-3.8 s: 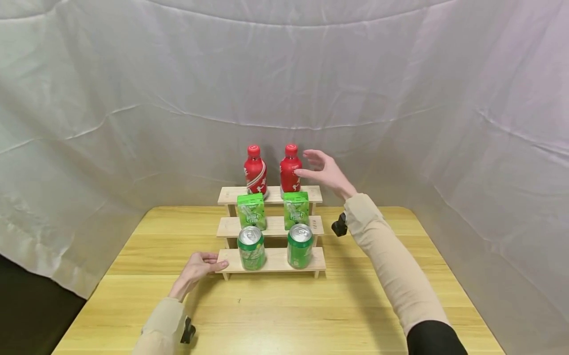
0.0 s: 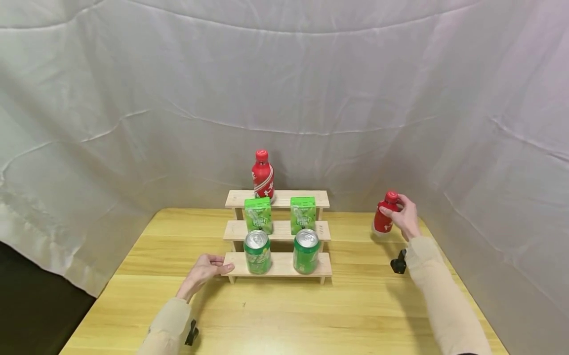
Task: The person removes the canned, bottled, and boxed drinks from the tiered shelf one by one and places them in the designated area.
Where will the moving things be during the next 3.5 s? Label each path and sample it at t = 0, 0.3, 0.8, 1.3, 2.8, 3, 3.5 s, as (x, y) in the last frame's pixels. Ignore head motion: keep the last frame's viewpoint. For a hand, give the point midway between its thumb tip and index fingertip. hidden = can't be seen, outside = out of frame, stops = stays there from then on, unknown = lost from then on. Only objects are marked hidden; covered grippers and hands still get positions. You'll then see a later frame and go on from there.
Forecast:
red drink bottle: (386, 214) (384, 223) (384, 229) (385, 228) (387, 224) stops
right hand: (387, 201) (387, 208) (388, 215) (388, 215) (339, 176) (327, 170) (294, 165)

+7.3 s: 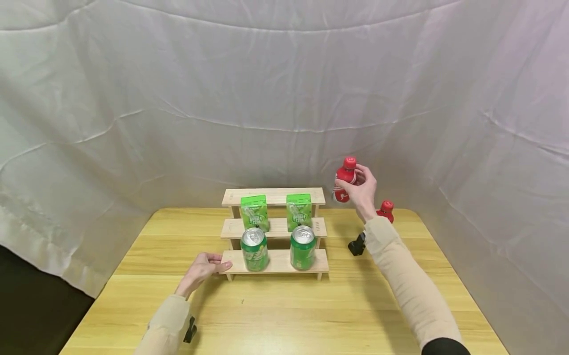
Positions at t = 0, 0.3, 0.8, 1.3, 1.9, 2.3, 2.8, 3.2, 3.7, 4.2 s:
red drink bottle: (345, 180) (346, 196) (347, 212) (347, 219) stops
right hand: (346, 173) (348, 187) (350, 203) (351, 211) (352, 212) (352, 212) (351, 202) (343, 194) (323, 192) (307, 195)

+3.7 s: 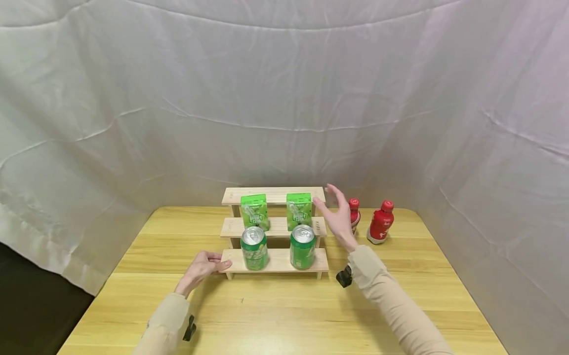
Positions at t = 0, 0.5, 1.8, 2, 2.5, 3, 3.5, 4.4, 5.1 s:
green drink carton: (299, 211) (299, 211) (303, 211) (306, 211) (320, 211) (343, 219) (366, 230) (379, 243) (382, 245)
right hand: (323, 192) (307, 195) (311, 198) (314, 199) (330, 201) (354, 210) (376, 220) (389, 230) (392, 232)

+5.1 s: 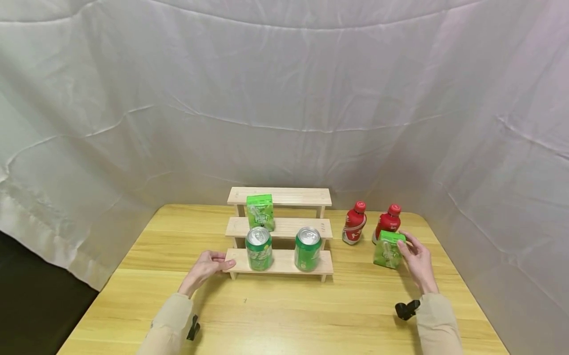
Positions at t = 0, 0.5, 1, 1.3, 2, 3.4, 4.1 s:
right hand: (399, 236) (399, 237) (401, 233) (388, 220) (328, 198) (265, 201) (268, 200)

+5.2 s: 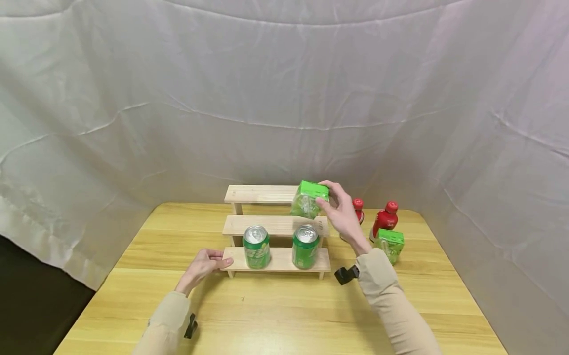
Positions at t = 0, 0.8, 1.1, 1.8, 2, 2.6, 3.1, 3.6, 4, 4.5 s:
green drink carton: (309, 200) (351, 217) (352, 226) (348, 239) stops
right hand: (319, 192) (360, 208) (361, 216) (355, 227) (354, 228) (355, 230) (356, 230) (356, 224) (344, 218) (313, 232)

